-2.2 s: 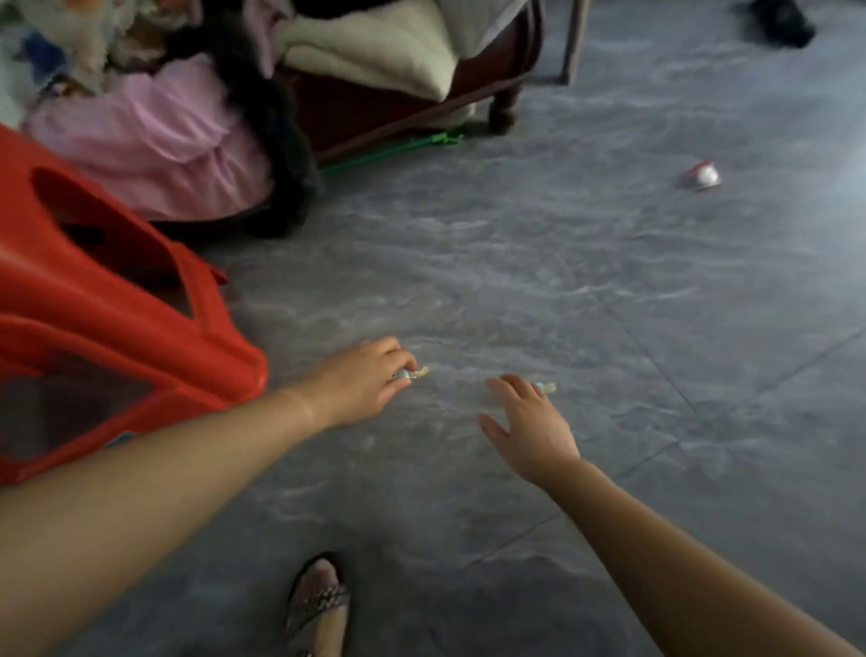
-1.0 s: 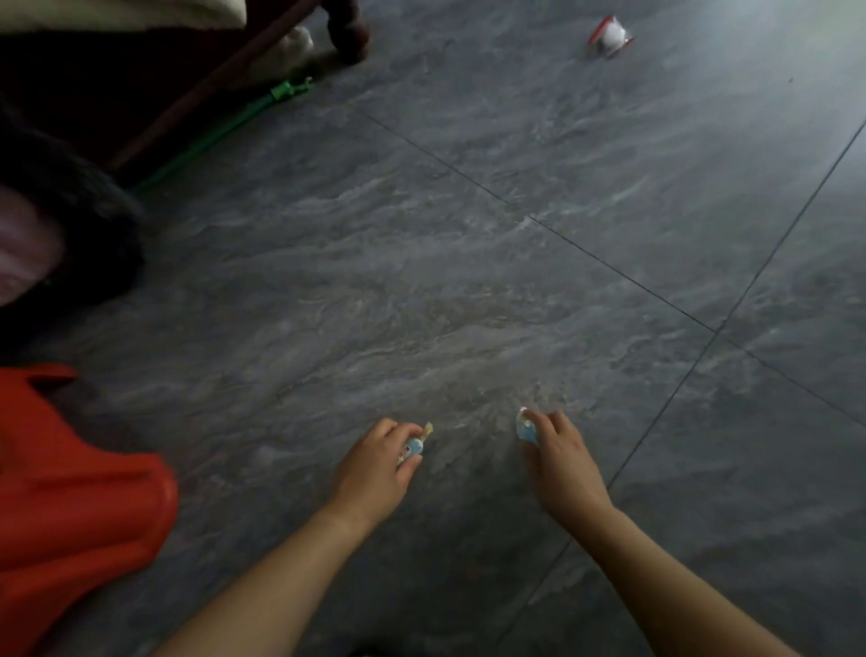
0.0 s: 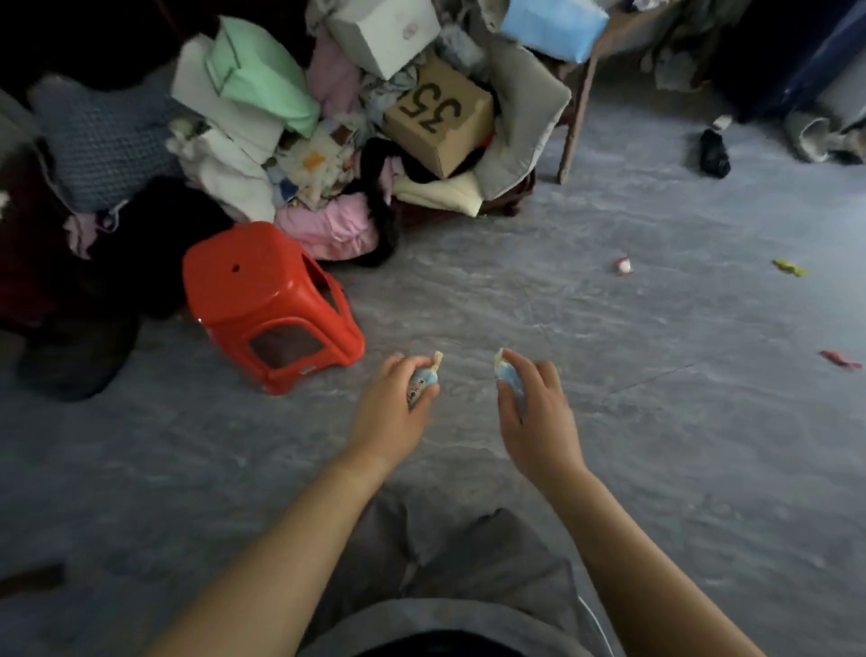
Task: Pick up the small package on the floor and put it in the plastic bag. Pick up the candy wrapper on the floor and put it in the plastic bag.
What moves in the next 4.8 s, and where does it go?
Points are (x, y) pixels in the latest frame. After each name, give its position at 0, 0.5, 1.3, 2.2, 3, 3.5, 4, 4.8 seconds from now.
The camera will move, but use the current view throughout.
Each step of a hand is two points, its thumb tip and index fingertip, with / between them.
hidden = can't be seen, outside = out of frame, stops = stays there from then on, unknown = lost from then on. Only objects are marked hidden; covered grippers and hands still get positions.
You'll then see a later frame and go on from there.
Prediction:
light blue wrapped candy: (424, 382) (82, 533) outside outside outside outside hidden hidden
light blue wrapped candy: (509, 377) (114, 494) outside outside outside outside outside hidden
left hand: (433, 386)/(430, 365) (73, 538)/(69, 507) outside outside outside outside outside outside
right hand: (501, 382)/(505, 347) (125, 497)/(112, 469) outside outside outside outside outside outside

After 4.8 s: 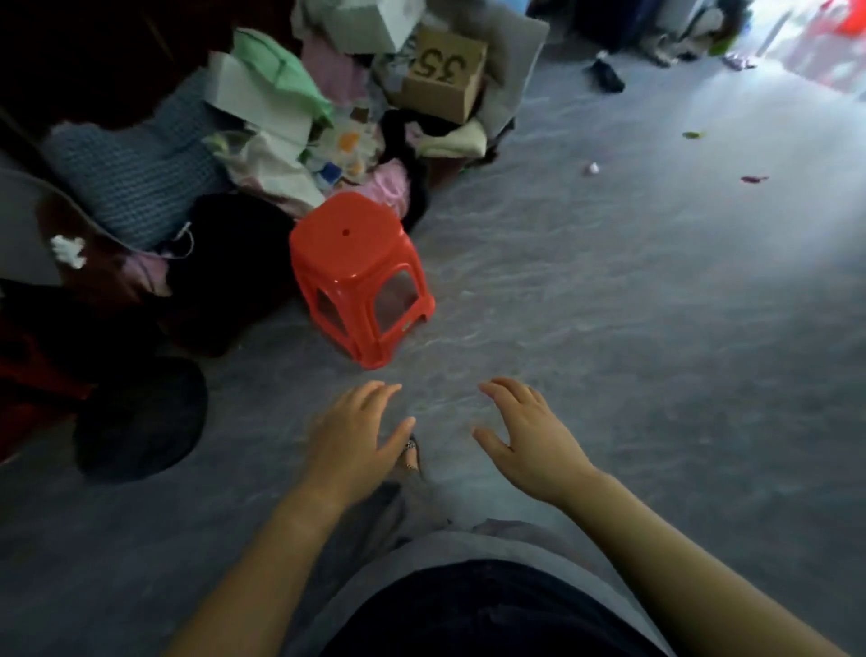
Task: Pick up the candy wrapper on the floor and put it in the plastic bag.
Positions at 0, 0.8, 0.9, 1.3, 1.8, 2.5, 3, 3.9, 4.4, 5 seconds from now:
white sweet in red-edged clear packet: (591, 168) (591, 168) (591, 168) (591, 168) (591, 168) (591, 168) (615, 175) (754, 132) (743, 165) (799, 108)
yellow wrapped candy: (693, 134) (693, 134) (693, 134) (693, 134) (693, 134) (693, 134) (693, 134) (693, 134) (721, 146) (791, 91)
left hand: (412, 411)/(395, 381) (606, 96)/(597, 102) (629, 80)/(626, 75) outside/(677, 2) outside (606, 150)/(602, 149) (596, 170)/(594, 169) (735, 121)/(738, 118) (716, 147)/(720, 145) (790, 91)/(792, 93)
right hand: (468, 415)/(478, 373) (630, 109)/(645, 110) (659, 81)/(674, 82) (719, 1)/(727, 4) outside (618, 153)/(621, 151) (613, 173)/(615, 170) (751, 129)/(756, 130) (741, 160)/(746, 163) (799, 101)/(802, 106)

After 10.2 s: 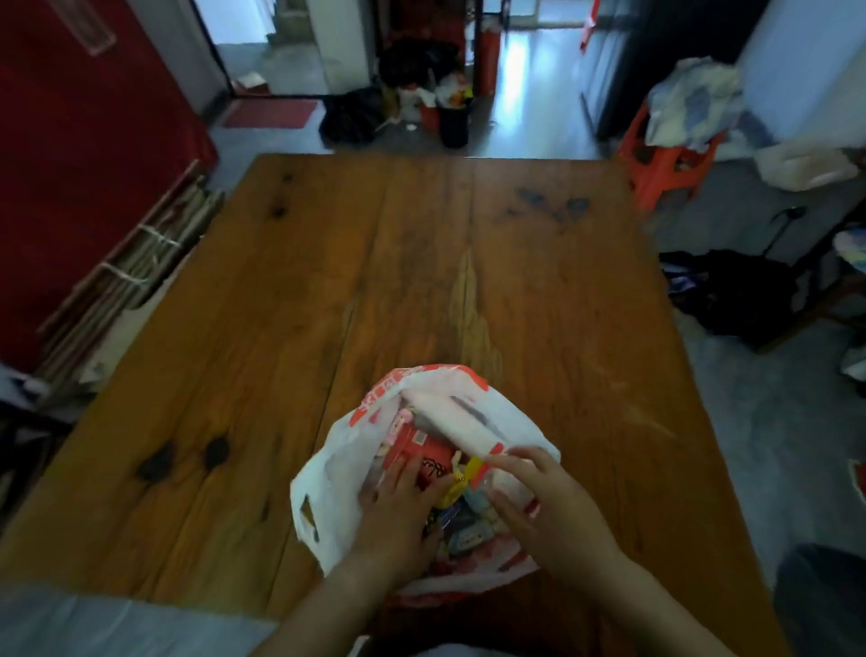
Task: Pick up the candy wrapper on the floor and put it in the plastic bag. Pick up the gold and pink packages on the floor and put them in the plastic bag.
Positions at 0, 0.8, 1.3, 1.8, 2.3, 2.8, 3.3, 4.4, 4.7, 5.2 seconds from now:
left hand: (445, 516)/(454, 463) outside/(298, 641) outside unknown
right hand: (486, 489)/(480, 454) (382, 566)/(384, 502) outside unknown

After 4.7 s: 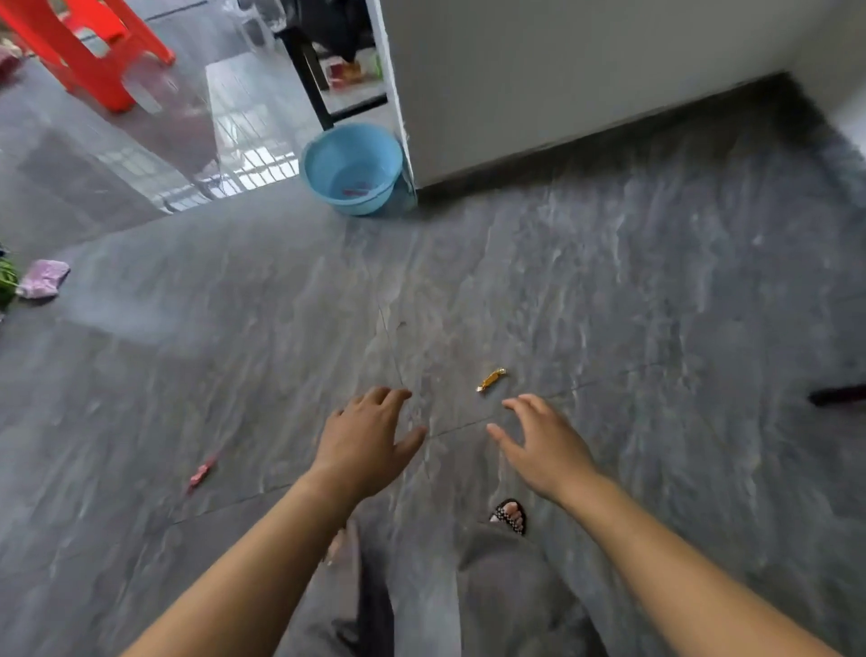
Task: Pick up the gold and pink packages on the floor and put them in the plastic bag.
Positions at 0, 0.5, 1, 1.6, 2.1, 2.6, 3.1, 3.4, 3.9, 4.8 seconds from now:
gold wrapped candy: (491, 379) (491, 379) (491, 379) (395, 413) (296, 440) (289, 449) (308, 434) (271, 433) outside outside
pink wrapped candy: (200, 474) (200, 474) (200, 474) (200, 474) (200, 474) (210, 464) (254, 462) (186, 472) outside hidden
left hand: (430, 422)/(413, 384) (414, 398)/(413, 379) (399, 415)/(404, 392) (360, 431)/(359, 409) (260, 466)/(248, 456) (213, 471)/(206, 463) (256, 463)/(253, 460) (189, 467)/(191, 467) outside unknown
right hand: (490, 423)/(504, 398) (457, 391)/(472, 380) (436, 412)/(444, 396) (385, 419)/(384, 406) (292, 446)/(283, 440) (281, 454)/(273, 448) (301, 441)/(293, 434) (258, 440)/(250, 431) outside unknown

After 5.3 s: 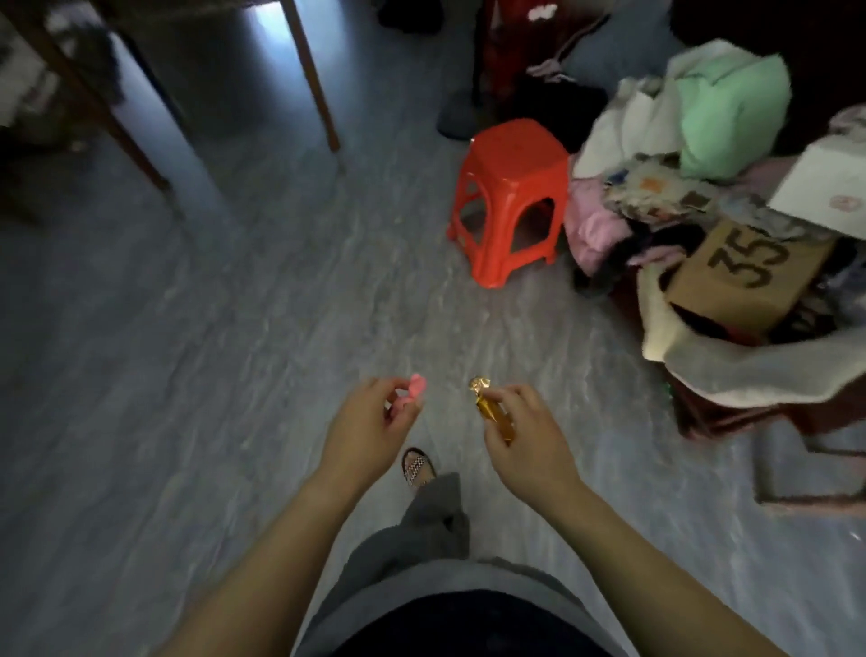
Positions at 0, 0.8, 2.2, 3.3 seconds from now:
gold wrapped candy: (494, 412) (329, 83) outside outside
pink wrapped candy: (409, 393) (268, 114) outside outside
left hand: (421, 388)/(418, 389) (270, 100)/(269, 110) outside outside
right hand: (484, 415)/(478, 387) (326, 89)/(318, 77) outside outside

